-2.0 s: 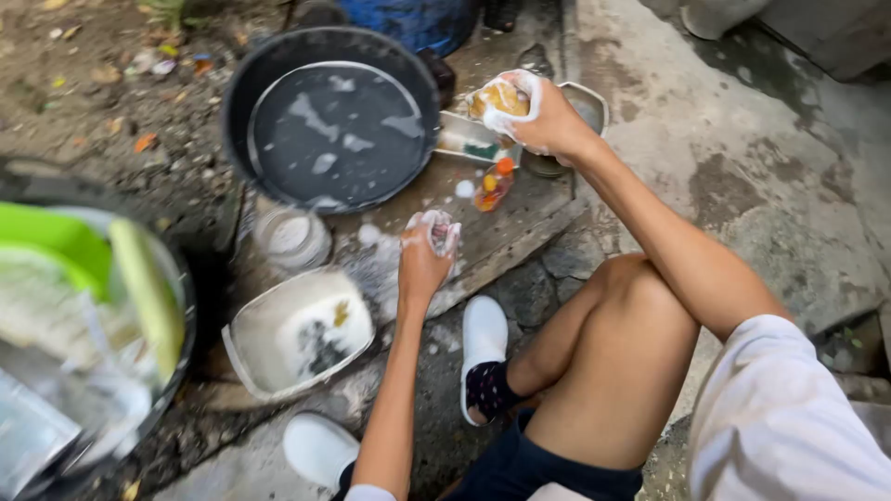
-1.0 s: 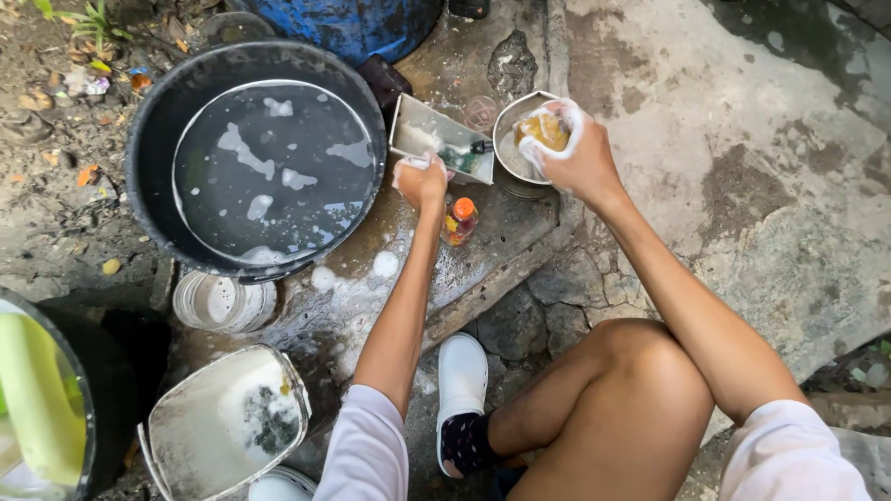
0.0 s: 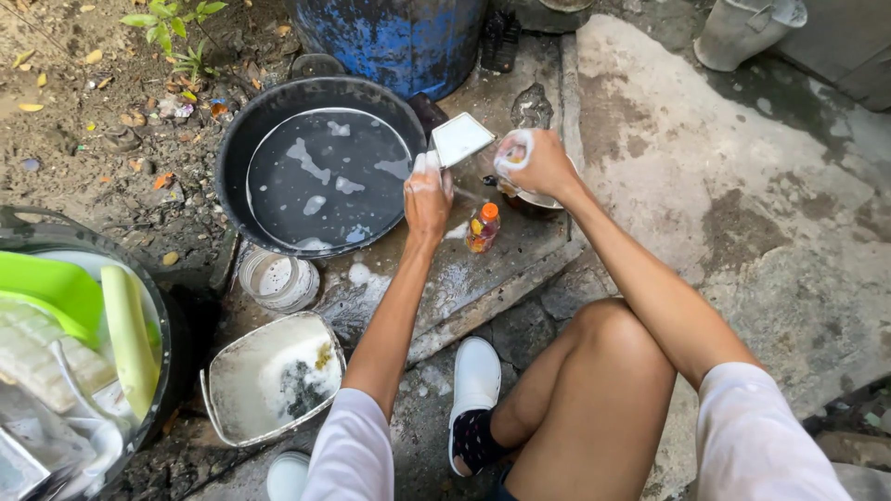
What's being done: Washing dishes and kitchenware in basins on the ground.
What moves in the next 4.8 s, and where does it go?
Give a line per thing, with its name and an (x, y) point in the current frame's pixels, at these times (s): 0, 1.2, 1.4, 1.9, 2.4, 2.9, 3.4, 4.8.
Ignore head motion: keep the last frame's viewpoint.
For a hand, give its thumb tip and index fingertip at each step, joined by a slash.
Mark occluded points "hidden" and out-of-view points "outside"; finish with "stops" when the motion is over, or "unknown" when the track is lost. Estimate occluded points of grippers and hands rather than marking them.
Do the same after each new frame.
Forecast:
rectangular metal loaf pan: (461, 143) (108, 326) (98, 333) (170, 319) (173, 310) (164, 329) (144, 340) (277, 280)
yellow-brown sponge: (514, 154) (285, 375) (281, 376) (272, 378) (261, 380) stops
steel wool scrubber: (299, 388) hidden hidden hidden hidden hidden (291, 379) (176, 287)
left hand: (445, 169)/(438, 164) (119, 349)/(127, 349) (97, 360)/(73, 355) (132, 340)/(138, 316) (130, 345)/(141, 320) (101, 350)/(118, 324) (87, 366)/(102, 336) (231, 286)/(247, 267)
right hand: (505, 161)/(505, 148) (303, 386)/(280, 374) (338, 350)/(322, 351) (271, 363)/(275, 337) (338, 338)/(325, 330) (329, 354)/(329, 350) (269, 391)/(248, 335) (163, 297)/(163, 256)

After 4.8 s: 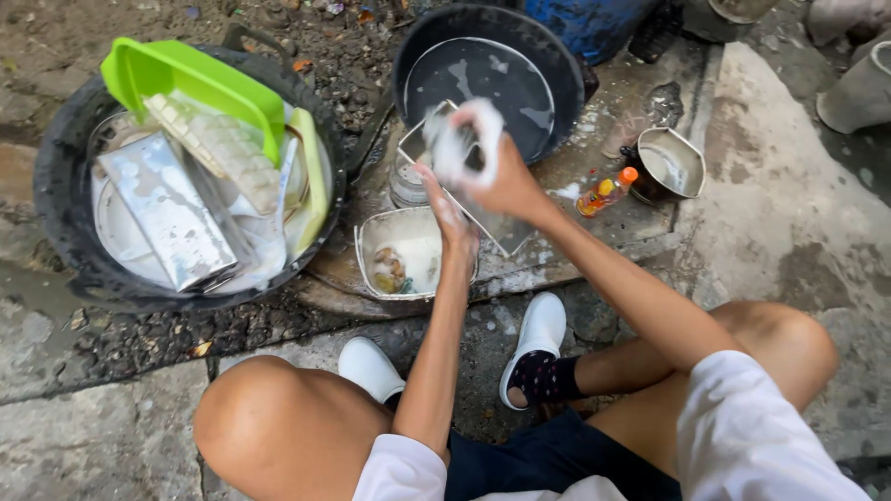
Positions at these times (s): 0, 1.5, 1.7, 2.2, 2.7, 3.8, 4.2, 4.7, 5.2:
rectangular metal loaf pan: (466, 184) (508, 215) (511, 218) (522, 222) (509, 222) (520, 231) (507, 209) (517, 228) (520, 220)
steel wool scrubber: (457, 145) (531, 229) (529, 240) (533, 193) (529, 238) (530, 190) (515, 197) (537, 232) (537, 227)
left hand: (428, 173)/(421, 166) (499, 209)/(472, 199) (508, 217)/(477, 193) (518, 213)/(488, 189) (498, 212)/(478, 192) (503, 214)/(504, 211) (498, 210)/(490, 200) (502, 209)/(491, 206) (507, 218)/(500, 208)
right hand: (460, 147)/(466, 113) (530, 234)/(519, 216) (529, 256)/(525, 241) (534, 199)/(532, 175) (532, 252)/(523, 223) (522, 206)/(528, 175) (516, 218)/(522, 210) (535, 235)/(526, 222) (532, 210)/(538, 200)

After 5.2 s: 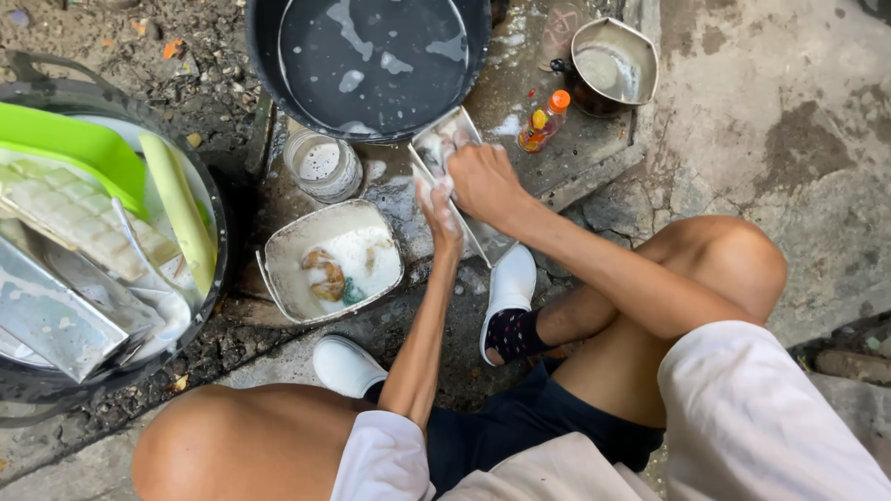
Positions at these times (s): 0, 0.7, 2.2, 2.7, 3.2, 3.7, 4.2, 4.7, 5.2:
rectangular metal loaf pan: (457, 181) (452, 185) (448, 175) (455, 183) (438, 174) (473, 186) (435, 177) (459, 192) (447, 172)
steel wool scrubber: (460, 199) (456, 194) (467, 205) (471, 203) (458, 199) (459, 152) (464, 212) (456, 152) (504, 129)
left hand: (439, 185)/(432, 171) (423, 179)/(430, 176) (447, 179)/(406, 129) (437, 181)/(413, 153) (423, 177)/(412, 156) (460, 181)/(454, 175) (409, 174)/(417, 163) (416, 178)/(430, 160) (454, 170)/(431, 171)
right hand: (455, 176)/(459, 162) (454, 205)/(445, 191) (486, 222)/(445, 186) (481, 222)/(455, 183) (479, 211)/(445, 195) (471, 160)/(460, 125) (479, 235)/(461, 187) (444, 177)/(442, 142) (467, 147)/(493, 126)

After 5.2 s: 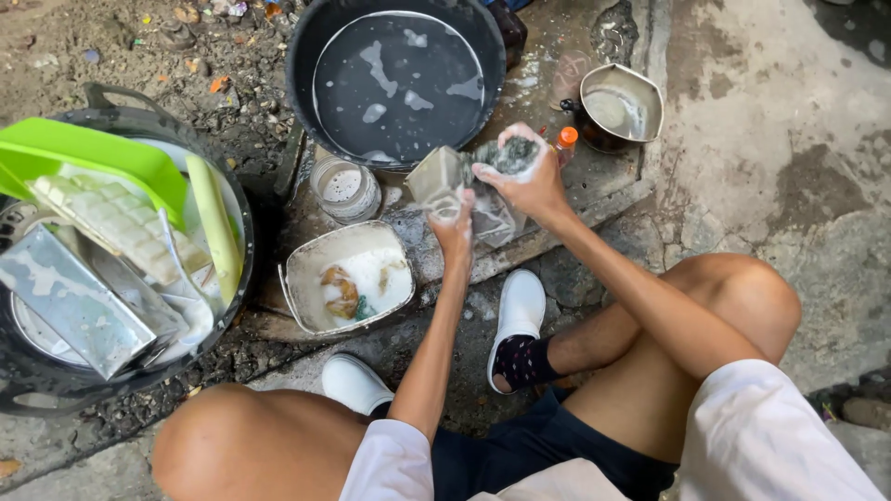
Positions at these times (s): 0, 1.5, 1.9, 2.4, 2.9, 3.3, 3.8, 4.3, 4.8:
rectangular metal loaf pan: (459, 195) (466, 200) (498, 173) (475, 189) (465, 189) (467, 184) (458, 184) (468, 194) (488, 172)
steel wool scrubber: (511, 154) (510, 147) (529, 126) (512, 158) (481, 187) (473, 208) (474, 202) (506, 164) (555, 111)
left hand: (466, 192)/(445, 194) (418, 203)/(449, 214) (459, 171)/(452, 161) (419, 188)/(449, 215) (413, 194)/(444, 218) (408, 191)/(439, 208) (398, 186)/(426, 211) (420, 192)/(445, 205) (397, 192)/(433, 219)
right hand: (477, 170)/(501, 151) (497, 158)/(515, 143) (507, 134)/(507, 121) (491, 157)/(508, 148) (461, 205)/(475, 184) (464, 200)/(479, 191) (467, 206)/(473, 185) (483, 174)/(495, 164) (544, 106)/(542, 104)

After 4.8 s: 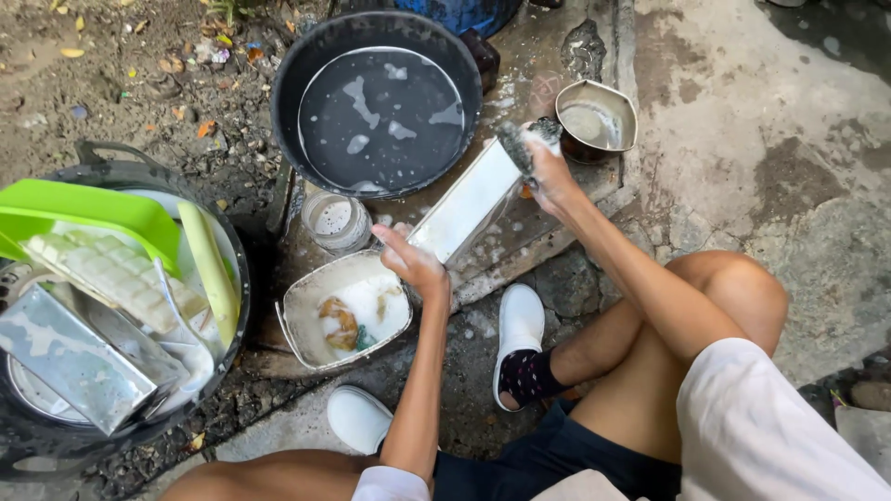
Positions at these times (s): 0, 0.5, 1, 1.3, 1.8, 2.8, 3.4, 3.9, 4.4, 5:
rectangular metal loaf pan: (468, 205) (466, 221) (445, 224) (449, 233) (475, 215) (461, 217) (462, 209) (465, 211) (469, 206) (481, 218)
steel wool scrubber: (526, 142) (477, 191) (463, 213) (496, 180) (481, 187) (466, 227) (502, 181) (474, 228) (468, 261) (545, 151)
left hand: (380, 233)/(419, 255) (445, 207)/(454, 220) (400, 231)/(433, 251) (383, 236)/(396, 233) (431, 210)/(442, 211) (399, 219)/(427, 241) (386, 238)/(414, 246) (427, 224)/(433, 225) stops
right hand: (515, 138)/(513, 136) (443, 206)/(457, 190) (444, 222)/(460, 201) (468, 186)/(474, 178) (457, 196)/(467, 191) (463, 207)/(476, 200) (492, 178)/(504, 173) (458, 229)/(465, 215) (456, 255)/(458, 242) (521, 155)/(525, 155)

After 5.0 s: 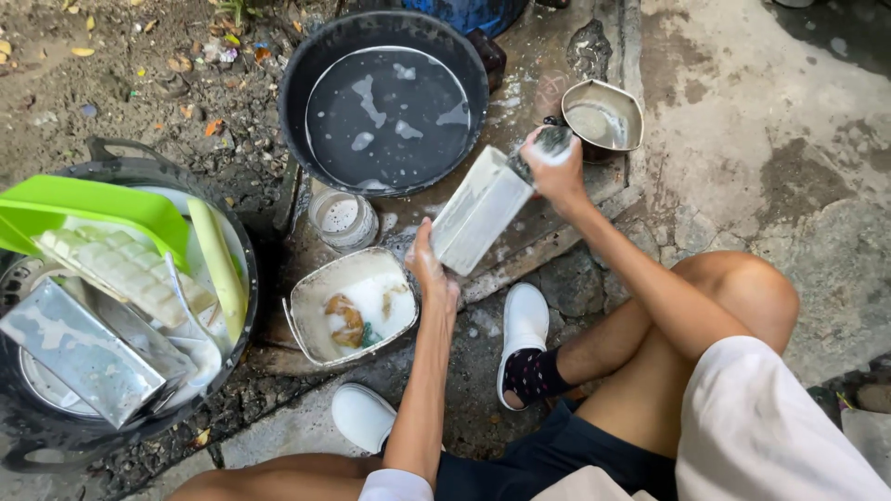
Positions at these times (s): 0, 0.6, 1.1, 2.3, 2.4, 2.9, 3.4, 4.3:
rectangular metal loaf pan: (482, 210) (452, 215) (490, 235) (480, 227) (476, 227) (490, 239) (480, 231) (479, 229)
steel wool scrubber: (547, 143) (487, 240) (481, 197) (482, 240) (478, 252) (474, 246) (471, 240) (481, 216)
left hand: (428, 221)/(436, 220) (436, 214)/(461, 214) (470, 231)/(482, 225) (475, 263)/(451, 207) (477, 272)/(448, 206) (467, 263)/(459, 218) (461, 254)/(453, 214) (484, 259)/(453, 214)
right hand: (523, 147)/(527, 147) (480, 259)/(475, 243) (480, 217)/(476, 189) (484, 265)/(491, 251) (492, 274)/(493, 257) (486, 278)/(479, 263) (475, 250)/(465, 224) (479, 238)/(480, 196)

